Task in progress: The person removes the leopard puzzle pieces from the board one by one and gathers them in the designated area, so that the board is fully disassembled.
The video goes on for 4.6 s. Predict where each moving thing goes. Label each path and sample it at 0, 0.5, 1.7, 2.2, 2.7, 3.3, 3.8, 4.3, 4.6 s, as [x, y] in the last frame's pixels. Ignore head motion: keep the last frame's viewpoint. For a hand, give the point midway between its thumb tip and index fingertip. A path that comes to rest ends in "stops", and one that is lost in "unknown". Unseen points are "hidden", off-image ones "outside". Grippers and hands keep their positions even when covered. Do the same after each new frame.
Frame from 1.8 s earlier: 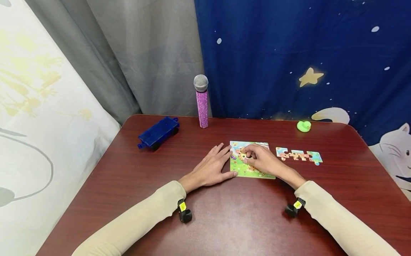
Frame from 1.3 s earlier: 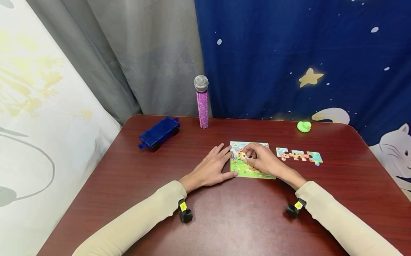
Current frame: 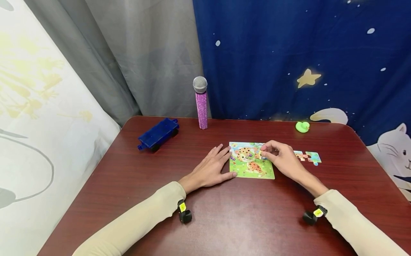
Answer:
jigsaw piece with purple spot: [254, 156] [268, 158] [285, 164] [284, 165] stops
right hand: [258, 152] [272, 154] [288, 161] [286, 161] [285, 161] [282, 162] [267, 162] [257, 160] [254, 160]

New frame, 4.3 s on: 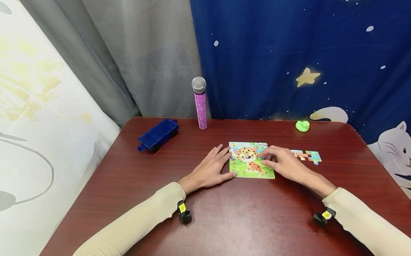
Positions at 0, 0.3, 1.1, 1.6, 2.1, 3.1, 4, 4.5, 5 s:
jigsaw piece with leopard muzzle: [251, 159] [251, 159] [251, 159] [251, 159] [250, 158] [251, 155] [265, 155] [280, 158] [291, 159]
right hand: [257, 160] [254, 160] [251, 161] [250, 160] [250, 161] [254, 155] [269, 153] [283, 154] [296, 156]

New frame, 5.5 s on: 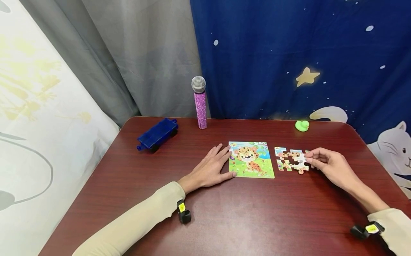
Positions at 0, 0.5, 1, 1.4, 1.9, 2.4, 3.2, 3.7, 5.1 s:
right hand: [305, 159] [304, 162] [303, 162] [303, 162] [302, 165] [298, 164] [271, 161] [262, 162] [260, 160]

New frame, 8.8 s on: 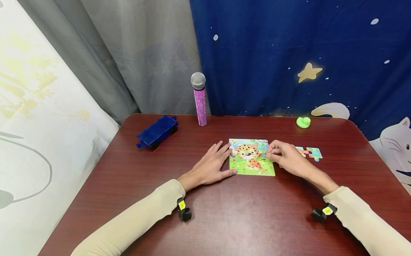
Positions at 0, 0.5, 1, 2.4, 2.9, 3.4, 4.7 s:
blue and green jigsaw edge piece: [261, 154] [261, 154] [261, 154] [261, 154] [276, 150] [293, 152] [323, 165]
right hand: [265, 155] [265, 156] [264, 156] [263, 155] [275, 149] [294, 149] [325, 161]

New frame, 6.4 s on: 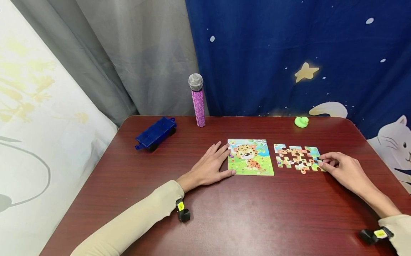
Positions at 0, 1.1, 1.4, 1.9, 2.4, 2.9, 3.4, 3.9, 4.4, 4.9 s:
right hand: [318, 162] [276, 157] [264, 160] [251, 164] [243, 167] [240, 169] stops

